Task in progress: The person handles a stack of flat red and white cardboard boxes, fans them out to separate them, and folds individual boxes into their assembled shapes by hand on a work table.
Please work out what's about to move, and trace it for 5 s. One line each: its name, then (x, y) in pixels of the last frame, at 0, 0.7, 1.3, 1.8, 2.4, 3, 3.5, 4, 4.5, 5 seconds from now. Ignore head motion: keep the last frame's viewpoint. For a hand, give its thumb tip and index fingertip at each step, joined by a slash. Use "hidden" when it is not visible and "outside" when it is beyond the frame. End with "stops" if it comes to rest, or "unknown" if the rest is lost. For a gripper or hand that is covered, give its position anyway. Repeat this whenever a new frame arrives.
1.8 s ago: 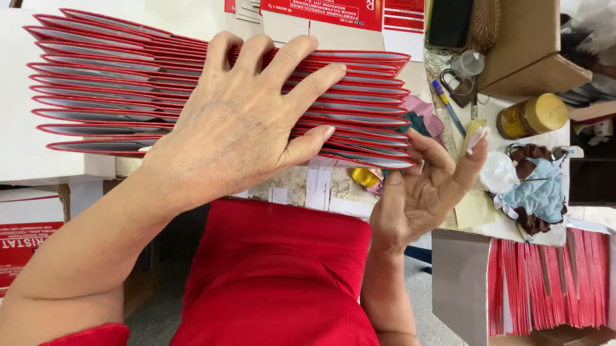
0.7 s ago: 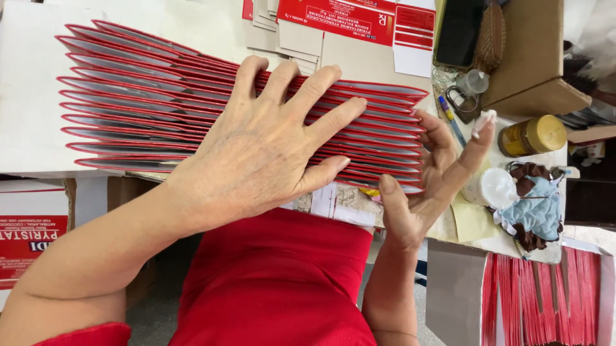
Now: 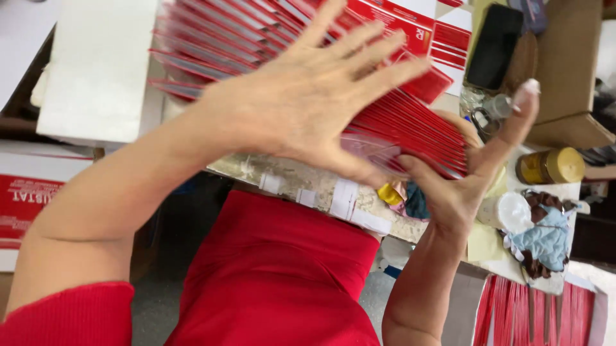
stack of folded red cartons: (322, 86) (347, 137) (334, 134) (345, 123) (273, 137) (272, 145) (259, 123) (259, 108) (303, 132) (294, 127)
multicolored cloth pad: (404, 197) (404, 197) (404, 197) (404, 197) (439, 187) (423, 145) (424, 115) (450, 144) (419, 196) (419, 196)
left hand: (377, 184)/(419, 56) (262, 168)/(197, 24) (245, 142)/(236, 78) (248, 110)/(236, 61) (214, 185)/(151, 137) (227, 188)/(144, 149) (204, 178)/(128, 126) (193, 164)/(118, 117) (226, 158)/(183, 90) (221, 175)/(146, 31)
right hand: (389, 167)/(529, 105) (429, 201)/(542, 151) (425, 180)/(516, 157) (442, 172)/(558, 144) (411, 192)/(455, 165) (389, 180)/(410, 164) (391, 143)/(416, 115) (444, 148)/(520, 134) (397, 189)/(442, 56) (378, 180)/(432, 75)

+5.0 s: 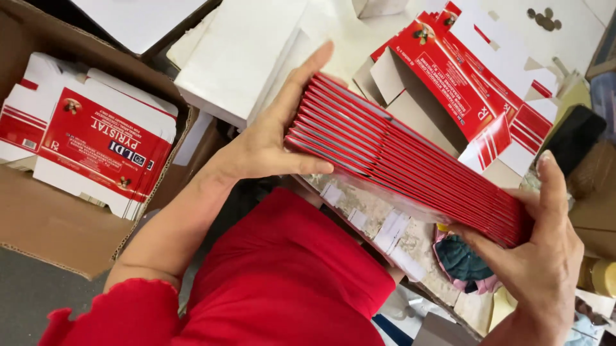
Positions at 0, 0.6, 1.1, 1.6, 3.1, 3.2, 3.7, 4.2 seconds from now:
stack of folded red cartons: (404, 161) (439, 154) hidden hidden (447, 212) (446, 211) (450, 213) (442, 211)
multicolored cloth pad: (464, 258) (464, 258) (494, 242) (396, 296) (365, 138) (354, 135) (402, 140) (383, 134)
left hand: (329, 181)/(324, 49) (370, 123)/(365, 72) (463, 257)/(491, 241) (400, 250)/(388, 245) (407, 134)/(413, 118) (394, 122)/(398, 109) (437, 136)/(454, 112) (427, 133)/(439, 112)
right hand: (451, 232)/(548, 159) (527, 230)/outside unknown

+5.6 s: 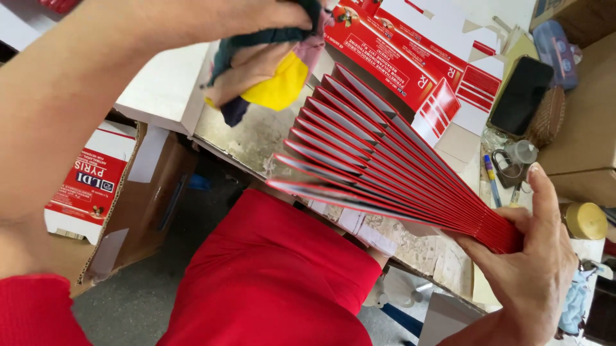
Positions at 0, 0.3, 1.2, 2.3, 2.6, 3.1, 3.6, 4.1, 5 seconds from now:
stack of folded red cartons: (395, 173) (393, 177) (393, 182) (390, 177) (390, 192) (388, 175) (397, 181) (392, 182) (552, 133)
multicolored cloth pad: (265, 67) (324, 116) (322, 110) (307, 48) (342, 117) (280, 64) (335, 106) (329, 103) (346, 153)
left hand: (319, 51)/(321, 52) (360, 106)/(375, 88) (355, 117)/(357, 97) (379, 39)/(394, 51) (379, 132)/(387, 125) (326, 61)/(329, 60) (386, 118)/(393, 100) (361, 100)/(375, 91) (336, 105)/(361, 62)
right hand: (451, 232)/(539, 172) (450, 231)/(535, 169) (449, 234)/(536, 169) (451, 242)/(551, 190) (450, 241)/(549, 187) (451, 237)/(552, 185) (450, 233)/(548, 182) (446, 237)/(546, 179) (500, 229)/(569, 202)

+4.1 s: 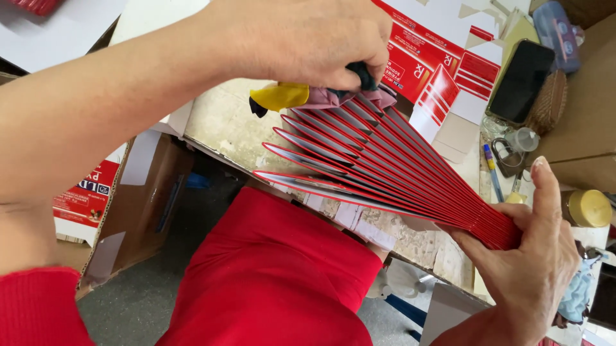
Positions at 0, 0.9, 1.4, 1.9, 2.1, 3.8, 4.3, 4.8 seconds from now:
stack of folded red cartons: (390, 173) (553, 117) (393, 139) (392, 150) (390, 155) hidden hidden (26, 111)
multicolored cloth pad: (322, 93) (343, 144) (325, 175) stops
white rectangular block: (159, 19) (159, 19) (159, 19) (159, 19) (159, 19) hidden (163, 60) (199, 86)
left hand: (355, 89)/(369, 79) (331, 95)/(355, 50) (315, 160)/(310, 1) (314, 142)/(321, 69) (316, 151)/(291, 18) unknown
right hand: (445, 227)/(546, 166) (499, 217)/(570, 188) (453, 208)/(544, 149) (457, 238)/(589, 183) (451, 238)/(596, 231) outside (129, 53)/outside (225, 122)/(210, 22)

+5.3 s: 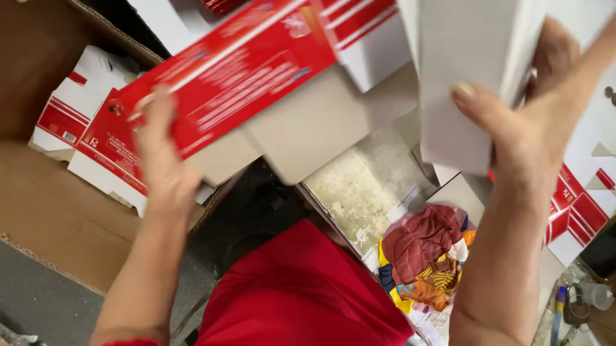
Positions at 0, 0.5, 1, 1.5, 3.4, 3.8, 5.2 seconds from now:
stack of folded red cartons: (265, 86) (285, 66) (296, 64) (293, 68) (329, 108) stops
white rectangular block: (472, 77) (536, 168) stops
white rectangular block: (467, 25) (453, 18) outside (333, 40) (342, 64) stops
flat red and white carton blank: (472, 202) (472, 202) (472, 202) (472, 202) (475, 186) (480, 188) (471, 182)
left hand: (159, 91)/(165, 95) (220, 57)/(217, 47) (221, 45)/(217, 33) (271, 23)/(259, 22) unknown
right hand: (461, 112)/(589, 39) outside outside (329, 78)/outside (480, 191)/(546, 177) (482, 193)/(545, 180) (474, 189)/(542, 174)

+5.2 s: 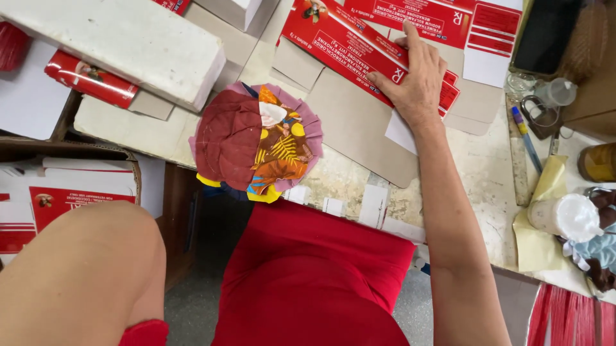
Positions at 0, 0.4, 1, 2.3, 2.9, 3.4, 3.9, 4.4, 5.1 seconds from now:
flat red and white carton blank: (358, 75) (369, 82) (380, 176) (373, 197) hidden hidden hidden hidden hidden
flat red and white carton blank: (428, 21) (428, 21) (428, 21) (413, 101) (355, 164) (361, 177) (357, 178) (363, 180) (372, 182)
right hand: (367, 79)/(410, 24) (372, 85)/(413, 14) (420, 114)/(463, 35) (400, 135)/(401, 79) (435, 142)/(475, 111) (465, 150)/(492, 129) (452, 140)/(467, 121) (472, 132)/(498, 112) (497, 138)/(524, 119)

